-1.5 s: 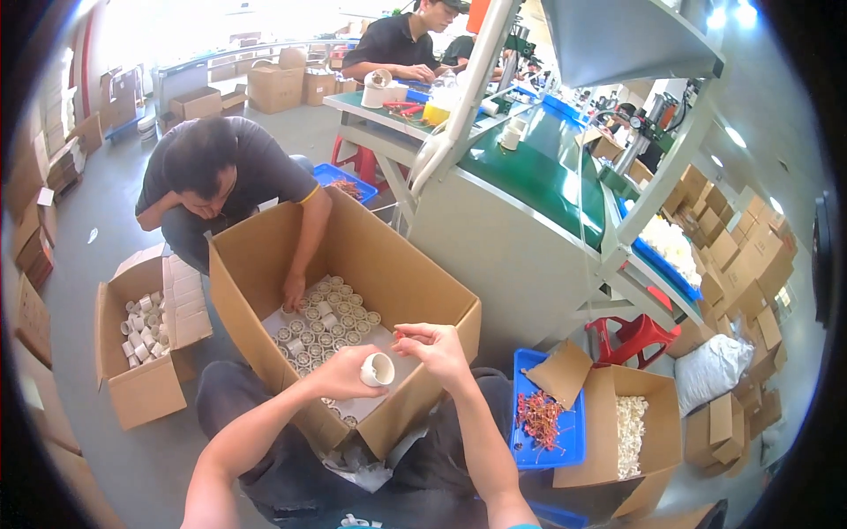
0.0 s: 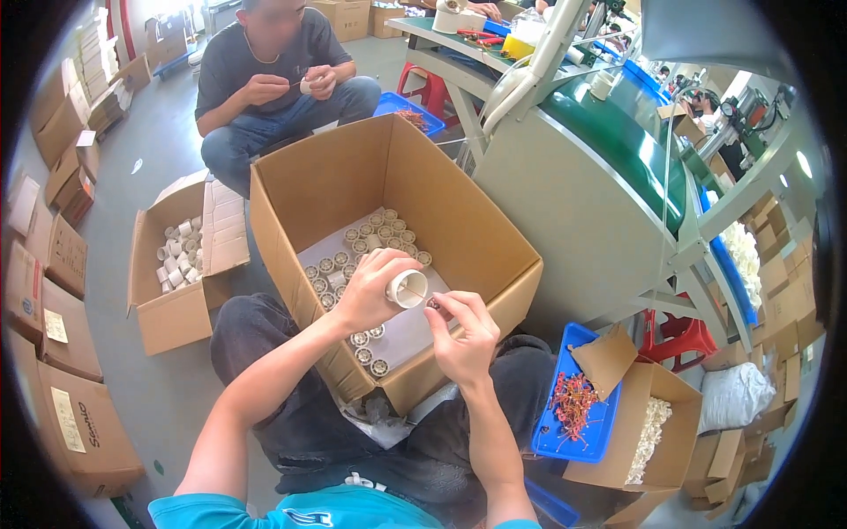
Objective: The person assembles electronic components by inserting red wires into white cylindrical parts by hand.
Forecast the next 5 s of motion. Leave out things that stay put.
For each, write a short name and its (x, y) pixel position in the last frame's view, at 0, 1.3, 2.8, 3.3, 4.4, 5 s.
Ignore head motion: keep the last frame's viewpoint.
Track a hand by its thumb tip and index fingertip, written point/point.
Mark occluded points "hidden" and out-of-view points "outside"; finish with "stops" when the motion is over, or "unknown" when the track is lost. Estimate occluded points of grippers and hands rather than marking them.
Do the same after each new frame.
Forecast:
white cylindrical socket: (408, 288) (384, 263) (417, 314) stops
left hand: (416, 297)/(419, 267) (399, 274)/(395, 244) (427, 323)/(431, 296) (429, 324)/(433, 297) stops
right hand: (436, 310)/(439, 295) (437, 315)/(447, 298) (417, 315)/(419, 303) stops

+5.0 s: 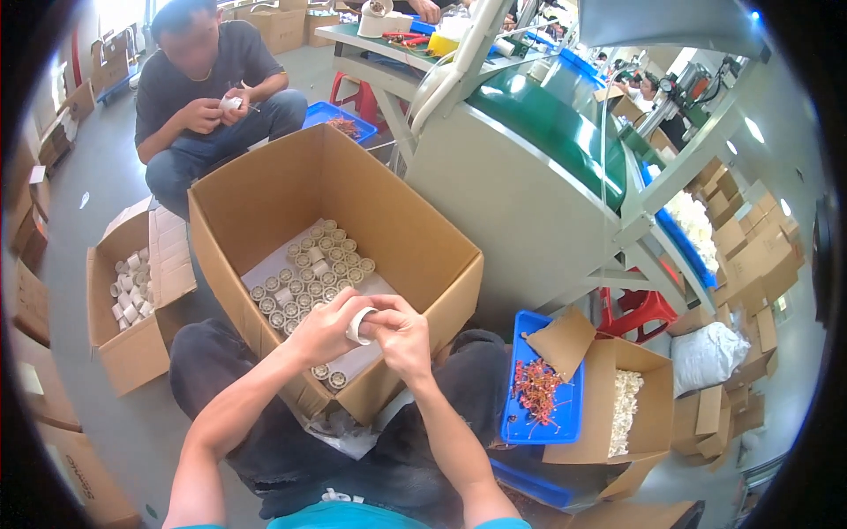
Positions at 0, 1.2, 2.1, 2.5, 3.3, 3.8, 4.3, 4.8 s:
white cylindrical socket: (361, 325) (434, 198) (525, 76) stops
white cylindrical socket: hidden hidden hidden hidden (390, 262) (367, 312) (367, 313) (380, 320)
left hand: (371, 337)/(370, 307) (445, 225)/(446, 178) (465, 203)/(469, 183) (331, 363)/(335, 351) (389, 267)/(395, 253) (380, 317)/(384, 309) (387, 319)/(382, 306) (399, 344)/(401, 318)
right hand: (363, 326)/(360, 316) (432, 307)/(439, 289) (429, 319)/(432, 301) (417, 316)/(419, 298) (509, 329)/(515, 316) (549, 402)/(555, 399) (598, 401)/(604, 393) (595, 360)/(601, 348)

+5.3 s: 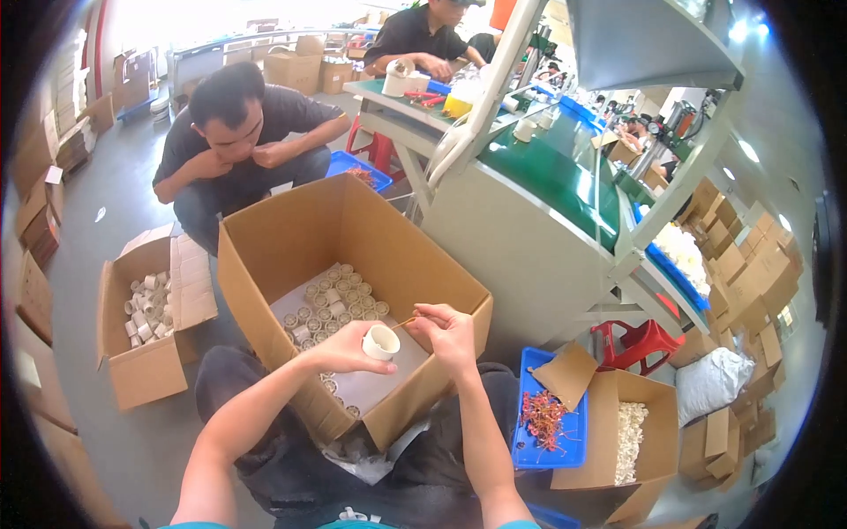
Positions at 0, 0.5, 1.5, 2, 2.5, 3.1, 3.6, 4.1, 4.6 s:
white cylindrical socket: (381, 344) (368, 314) (385, 338) (381, 341) (381, 345) (383, 349) (373, 347) (471, 207) hidden
left hand: (394, 372)/(392, 349) (374, 329)/(372, 299) (388, 344)/(393, 317) (388, 349)/(396, 322) (392, 354)/(398, 329) (377, 350)/(397, 330) (385, 359)/(394, 332) (477, 228)/(490, 183) (523, 153)/(517, 126)
right hand: (415, 322)/(413, 310) (437, 326)/(439, 313) (386, 339)/(387, 326) (382, 343)/(382, 332) (387, 347)/(385, 337) (385, 349)/(381, 339) (378, 351)/(376, 340) (457, 322)/(465, 309) (437, 344)/(443, 328)

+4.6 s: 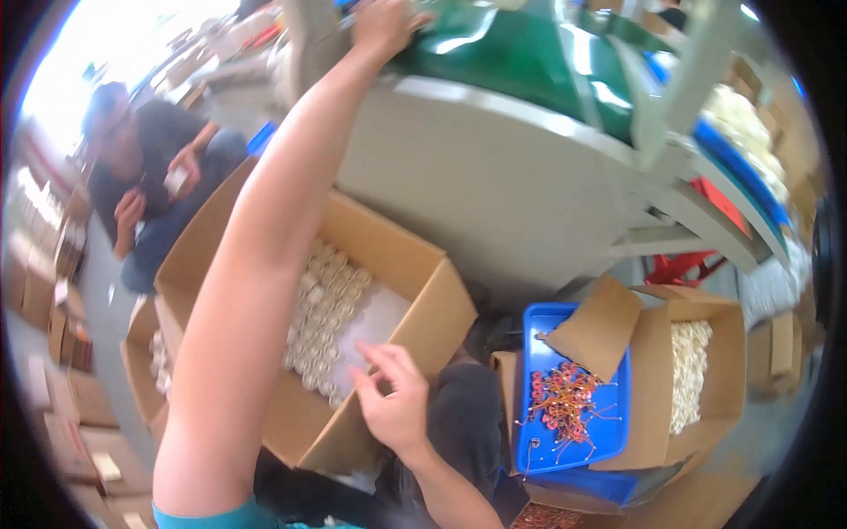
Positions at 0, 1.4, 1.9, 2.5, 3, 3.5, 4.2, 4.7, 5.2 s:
white cylindrical socket: hidden (348, 284) (302, 388) (303, 413) (275, 378) (309, 378) (273, 346) (276, 351) (299, 367)
red wire with metal contact: hidden hidden hidden (672, 361) (316, 333) (345, 340) (297, 365) (296, 368) hidden
left hand: (431, 25)/outside (348, 305)/(343, 276) (308, 399)/(326, 361) (333, 443)/(344, 399) (310, 410)/(314, 372) (330, 394)/(318, 365) (301, 351)/(273, 320) (301, 352)/(276, 325) (319, 366)/(301, 344)
right hand: (353, 371)/(358, 345) (420, 352)/(426, 329) (591, 386)/(600, 382) (662, 391)/(670, 374) (323, 338)/(317, 320) (352, 341)/(349, 326) (328, 371)/(314, 360) (313, 370)/(304, 361) (305, 368)/(300, 355)

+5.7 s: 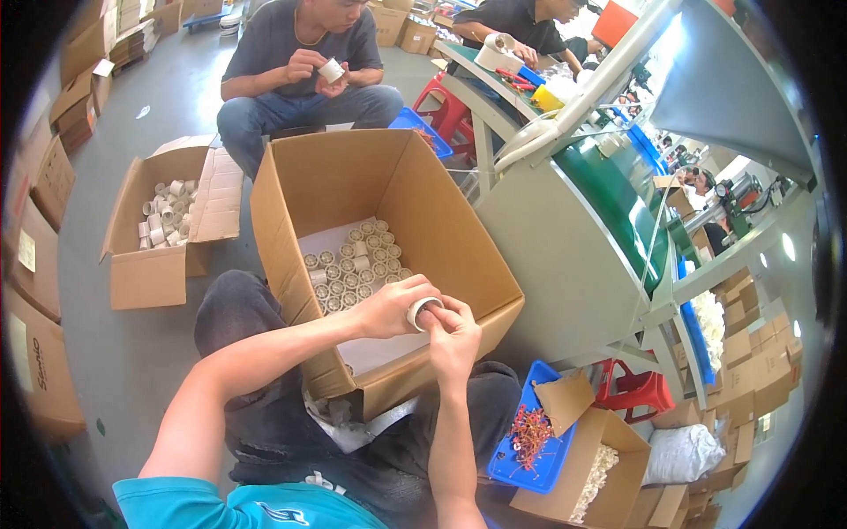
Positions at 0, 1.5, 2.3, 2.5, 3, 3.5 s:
white cylindrical socket: (423, 313) (595, 178) (597, 153) stops
left hand: (430, 327)/(438, 304) (590, 205)/(603, 164) (605, 173)/(621, 158) (528, 174)/(553, 165) (362, 254)/(372, 222) (369, 292)/(372, 286)
right hand: (423, 315)/(426, 302) (477, 319)/(485, 309) (470, 317)/(478, 306) (490, 335)/(500, 321) (492, 454)/(521, 446) (459, 455)/(489, 449)

